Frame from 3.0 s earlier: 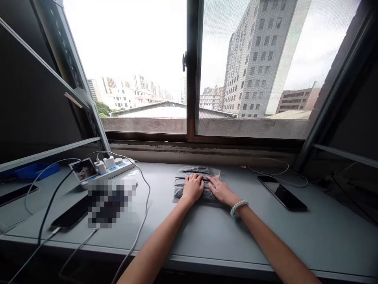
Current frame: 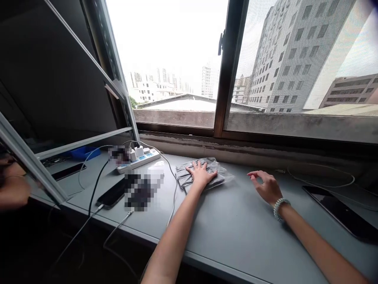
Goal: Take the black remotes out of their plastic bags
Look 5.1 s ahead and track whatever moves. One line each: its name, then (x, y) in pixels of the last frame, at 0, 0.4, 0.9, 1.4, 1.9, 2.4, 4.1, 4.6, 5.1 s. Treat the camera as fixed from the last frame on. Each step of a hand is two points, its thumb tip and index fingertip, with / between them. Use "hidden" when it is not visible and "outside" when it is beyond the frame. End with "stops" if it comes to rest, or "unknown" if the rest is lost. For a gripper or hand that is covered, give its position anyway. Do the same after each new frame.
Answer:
black remote control: (205, 184) (193, 185) (201, 185) (221, 187) (219, 181) (222, 186) (223, 189) (221, 191) (222, 187)
clear plastic bag: (209, 183) (197, 183) (205, 183) (228, 187) (225, 180) (229, 186) (228, 189) (227, 189) (229, 187)
black remote control: (200, 177) (188, 178) (184, 176) stops
clear plastic bag: (203, 176) (191, 176) stops
black remote in plastic bag: (196, 170) (184, 171) (185, 167) stops
black remote in plastic bag: (193, 165) (181, 165) stops
left hand: (218, 171)/(207, 164) (206, 165)/(201, 159) (216, 177)/(216, 175) (245, 189)/(234, 181) (243, 183)/(232, 174) (244, 195)/(239, 184) (246, 195)/(241, 185) (243, 195)/(238, 185) (239, 192)/(237, 181)
right hand: (253, 176)/(248, 178) (253, 177)/(248, 177) (252, 177)/(247, 175) (255, 177)/(256, 183) (253, 175)/(252, 178) (245, 186)/(242, 183) (245, 186)/(243, 190) stops

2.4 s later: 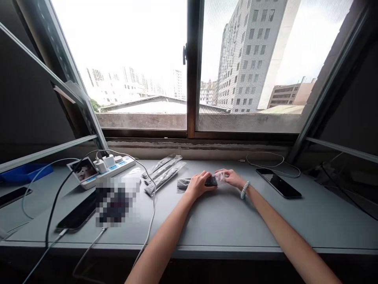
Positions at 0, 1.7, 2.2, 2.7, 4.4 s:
black remote control: (198, 183) (199, 185) (197, 187) (198, 183) (238, 169)
right hand: (216, 179)/(214, 177) (216, 179)/(215, 183) (215, 181)/(216, 184) (215, 179)/(216, 182) (257, 168)/(256, 159)

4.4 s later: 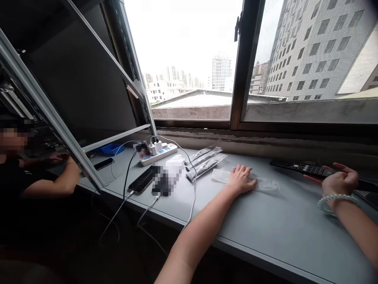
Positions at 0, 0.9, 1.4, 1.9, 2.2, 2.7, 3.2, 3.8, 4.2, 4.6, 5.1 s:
black remote control: (303, 168) hidden hidden (278, 168) (278, 166) (282, 163) (303, 163) stops
black remote control: (205, 166) (205, 166) (205, 166) (205, 166) (202, 167) (208, 165) (218, 169) (231, 156) (235, 156) (244, 158) (239, 161)
clear plastic bag: (208, 165) (208, 165) (208, 165) (208, 165) (206, 165) (213, 165) (224, 169) (241, 155) (246, 156) (251, 159) (247, 162)

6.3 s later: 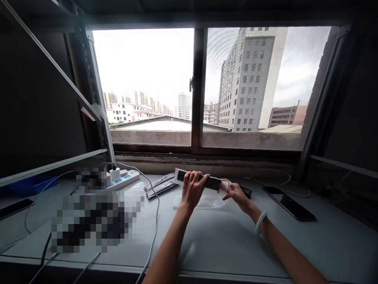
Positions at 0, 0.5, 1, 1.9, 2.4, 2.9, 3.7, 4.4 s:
black remote control: (199, 180) (216, 176) (241, 182) (229, 181) (228, 186) (226, 185) (228, 188) (230, 186)
clear plastic bag: (203, 181) (198, 176) (193, 171) (209, 199) (203, 202) (201, 201) (201, 202) (202, 199)
left hand: (202, 183)/(209, 175) (201, 182)/(202, 171) (192, 174)/(190, 167) (217, 200)/(216, 203) (219, 204)/(219, 194) (216, 200)/(218, 194) (223, 201)/(218, 193) (207, 193)/(206, 194)
right hand: (220, 185)/(216, 187) (235, 176)/(230, 175) (260, 177)/(256, 176) (232, 182)/(232, 177) (231, 194)/(232, 189) (231, 193)/(232, 189) (234, 192)/(234, 187) (223, 192)/(218, 188)

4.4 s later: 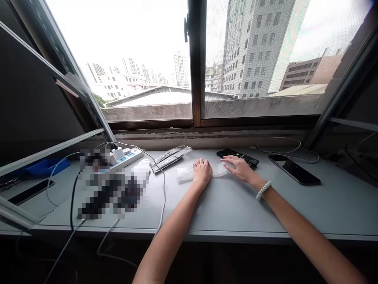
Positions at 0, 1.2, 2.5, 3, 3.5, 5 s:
clear plastic bag: (204, 171) (207, 171) (208, 169) (207, 168) (205, 170) (212, 169)
right hand: (225, 164)/(220, 161) (228, 164)/(226, 160) (222, 177)/(219, 174) (221, 171)/(219, 173) (219, 171)/(217, 169) (225, 162)/(222, 160)

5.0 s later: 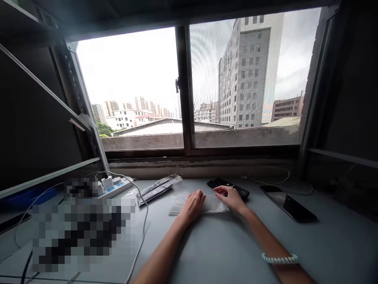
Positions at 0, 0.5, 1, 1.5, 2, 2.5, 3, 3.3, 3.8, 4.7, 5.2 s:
clear plastic bag: (201, 204) (200, 207) (202, 203) (195, 200) (194, 202) (196, 200) (196, 199) (196, 201) stops
left hand: (204, 196)/(203, 201) (200, 197)/(198, 201) (192, 191)/(187, 198) (181, 188)/(179, 193) (179, 186)/(176, 194) (181, 183)/(176, 192) (179, 186)/(174, 192) (178, 186)/(173, 192) (198, 187)/(196, 191) (198, 193)/(197, 196) (193, 192)/(192, 195)
right hand: (216, 195)/(213, 192) (213, 196)/(212, 192) (218, 196)/(214, 196) (215, 197)/(212, 197) (213, 199)/(211, 199) (217, 195)/(211, 197) (218, 196)/(213, 194) (217, 191)/(215, 193) (222, 189)/(227, 181) (223, 191)/(227, 184) (222, 192)/(226, 184)

